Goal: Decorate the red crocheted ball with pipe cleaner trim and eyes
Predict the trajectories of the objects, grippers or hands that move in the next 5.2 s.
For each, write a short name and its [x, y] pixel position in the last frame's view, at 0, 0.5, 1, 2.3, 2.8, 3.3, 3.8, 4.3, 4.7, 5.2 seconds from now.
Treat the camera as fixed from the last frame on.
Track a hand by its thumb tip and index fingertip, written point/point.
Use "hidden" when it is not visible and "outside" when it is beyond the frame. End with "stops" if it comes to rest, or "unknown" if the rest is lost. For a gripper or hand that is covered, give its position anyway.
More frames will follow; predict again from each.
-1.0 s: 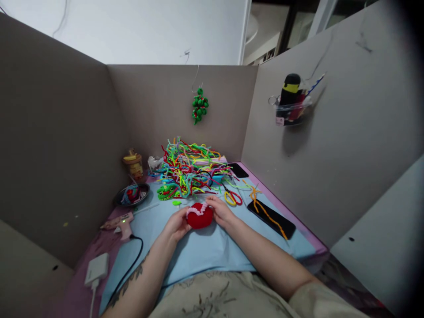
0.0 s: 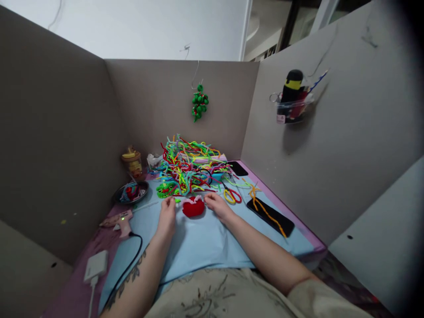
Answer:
left hand: [175, 200]/[175, 198] [189, 217]/[188, 202] [190, 219]/[190, 205] [189, 218]/[186, 204] [190, 219]/[187, 205] [190, 217]/[188, 203] stops
right hand: [204, 199]/[205, 199] [208, 208]/[198, 196] [207, 212]/[195, 198] [209, 208]/[199, 200] [208, 209]/[198, 200] [209, 208]/[198, 201] [207, 207]/[200, 198] [192, 164]/[188, 163] [187, 163]/[187, 168] [190, 169]/[188, 170]

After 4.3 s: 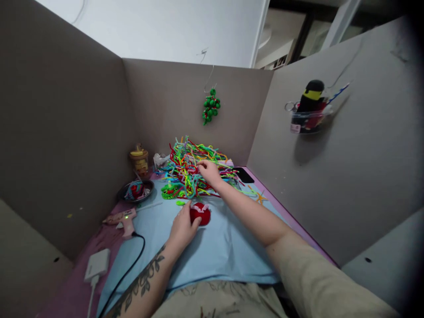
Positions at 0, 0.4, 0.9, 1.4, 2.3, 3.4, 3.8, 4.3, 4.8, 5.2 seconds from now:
black pipe cleaner: [215, 177] [215, 177] [215, 177] [215, 177] [215, 177] [224, 186] [205, 212] [199, 224] [198, 226] [202, 221]
left hand: [198, 218]/[193, 201] [197, 219]/[191, 203] [198, 220]/[193, 204] [195, 217]/[190, 201] [205, 203]/[207, 196] [197, 196]/[199, 191] [203, 200]/[205, 198] [202, 204]/[205, 205] stops
right hand: [201, 166]/[196, 165] [194, 165]/[194, 170] [197, 172]/[194, 172] [205, 169]/[202, 167] [221, 184]/[216, 184] [223, 181]/[225, 184] [203, 204]/[203, 204] [209, 202]/[206, 201] [207, 206]/[204, 206] [212, 200]/[210, 202]

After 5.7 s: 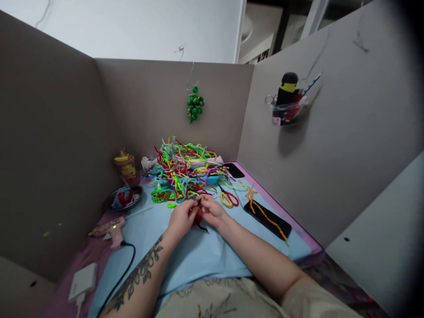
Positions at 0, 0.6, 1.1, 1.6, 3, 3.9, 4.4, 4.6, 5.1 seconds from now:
black pipe cleaner: [197, 220] [190, 227] [192, 225] [197, 201] stops

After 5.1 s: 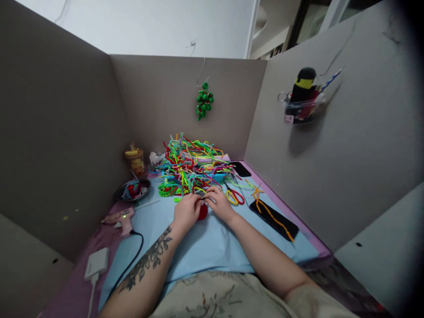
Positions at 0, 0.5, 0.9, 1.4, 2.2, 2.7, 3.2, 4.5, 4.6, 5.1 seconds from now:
right hand: [206, 198]/[203, 199] [206, 200]/[201, 201] [206, 195]/[205, 196] [206, 193]/[205, 194] [207, 199]/[204, 200] [206, 196]/[207, 195] [209, 193]/[206, 191] [211, 192]/[210, 195] [213, 190]/[212, 194] [217, 187]/[217, 191]

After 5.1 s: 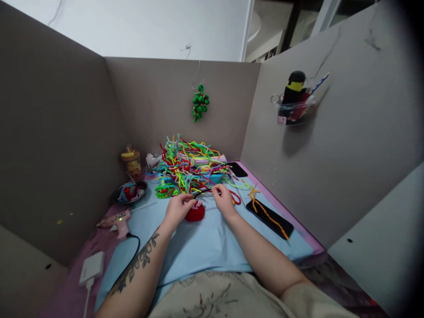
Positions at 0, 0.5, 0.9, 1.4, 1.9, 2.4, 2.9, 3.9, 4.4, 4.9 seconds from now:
black pipe cleaner: [201, 193] [200, 196] [201, 203] [201, 200] [201, 203] [204, 207] [193, 200] [166, 153] [67, 145] [151, 183]
blue pipe cleaner: hidden hidden hidden hidden hidden hidden hidden [160, 145] [106, 135] [183, 182]
left hand: [195, 201]/[193, 198] [191, 196]/[194, 195] [200, 205]/[202, 204] [198, 203]/[200, 205] [197, 205]/[200, 206] [200, 208]/[203, 209] [193, 198]/[195, 198] [165, 148]/[164, 151] [63, 148]/[62, 146] [150, 172]/[151, 175]
right hand: [214, 188]/[213, 191] [209, 192]/[209, 195] [203, 200]/[203, 204] [205, 194]/[203, 193] [193, 167]/[189, 168] [181, 170]/[179, 172] [200, 158]/[199, 156] [181, 188]/[184, 167] [191, 162]/[185, 155] [192, 163]/[190, 161]

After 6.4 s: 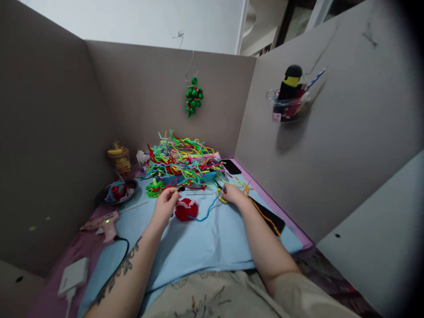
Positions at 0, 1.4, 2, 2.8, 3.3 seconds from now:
black pipe cleaner: [180, 190] [194, 203] [172, 192] [180, 191] [181, 190]
blue pipe cleaner: [206, 215] [210, 208] [196, 220] stops
red and yellow scissors: [221, 193] [195, 210] [182, 192] [204, 196] [197, 209]
left hand: [180, 192]/[179, 192] [196, 201]/[196, 202] [177, 191]/[178, 192] [182, 193]/[181, 193] [178, 193]/[177, 193]
right hand: [224, 196]/[224, 191] [198, 204]/[197, 203] [222, 184]/[217, 180] [201, 199]/[203, 197] [193, 215]/[197, 207]

